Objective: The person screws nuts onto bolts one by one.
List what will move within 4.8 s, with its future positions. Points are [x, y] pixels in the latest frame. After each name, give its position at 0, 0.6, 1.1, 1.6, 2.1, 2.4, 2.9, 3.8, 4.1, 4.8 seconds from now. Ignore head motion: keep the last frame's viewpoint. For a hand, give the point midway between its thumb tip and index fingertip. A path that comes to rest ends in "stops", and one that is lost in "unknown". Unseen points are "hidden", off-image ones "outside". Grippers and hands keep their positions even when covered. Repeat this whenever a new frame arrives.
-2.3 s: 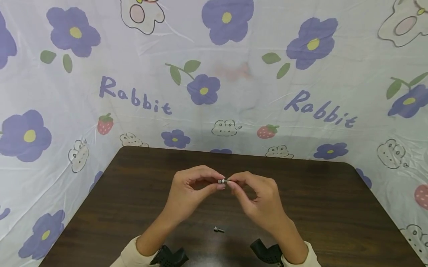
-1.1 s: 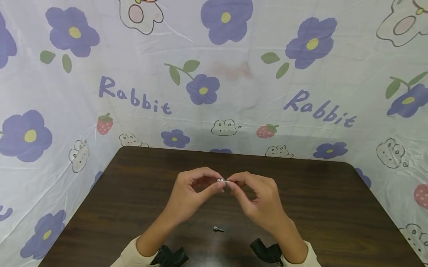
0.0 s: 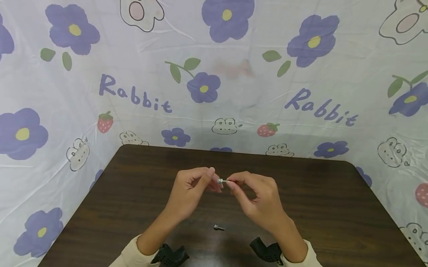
silver bolt: [223, 181] [223, 179] [224, 183] [226, 196] [221, 205] [221, 206] [219, 214] stops
silver hex nut: [221, 181] [222, 179] [222, 183] [224, 196] [220, 205] [219, 206] [218, 214] stops
left hand: [221, 173] [225, 176] [225, 180] [226, 191] [222, 200] [220, 200] [219, 206] [225, 172] [231, 167] [238, 170]
right hand: [230, 179] [230, 178] [229, 182] [230, 193] [226, 201] [225, 201] [224, 209] [247, 181] [252, 171] [249, 173]

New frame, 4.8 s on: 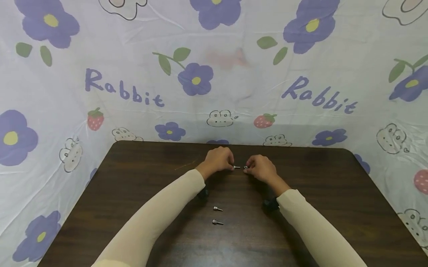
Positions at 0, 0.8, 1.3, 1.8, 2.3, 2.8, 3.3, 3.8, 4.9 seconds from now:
silver bolt: [237, 168] [238, 166] [233, 163] [226, 162] [222, 161] [223, 167] [228, 176] [228, 180] [228, 181]
silver hex nut: [245, 168] [245, 168] [245, 167] [246, 167] [247, 166] [238, 170] [235, 178] [233, 181] [233, 181]
left hand: [235, 164] [238, 163] [233, 161] [228, 159] [223, 158] [224, 164] [228, 171] stops
right hand: [246, 165] [246, 166] [246, 167] [248, 166] [247, 164] [239, 168] [235, 175] [232, 178] [230, 178]

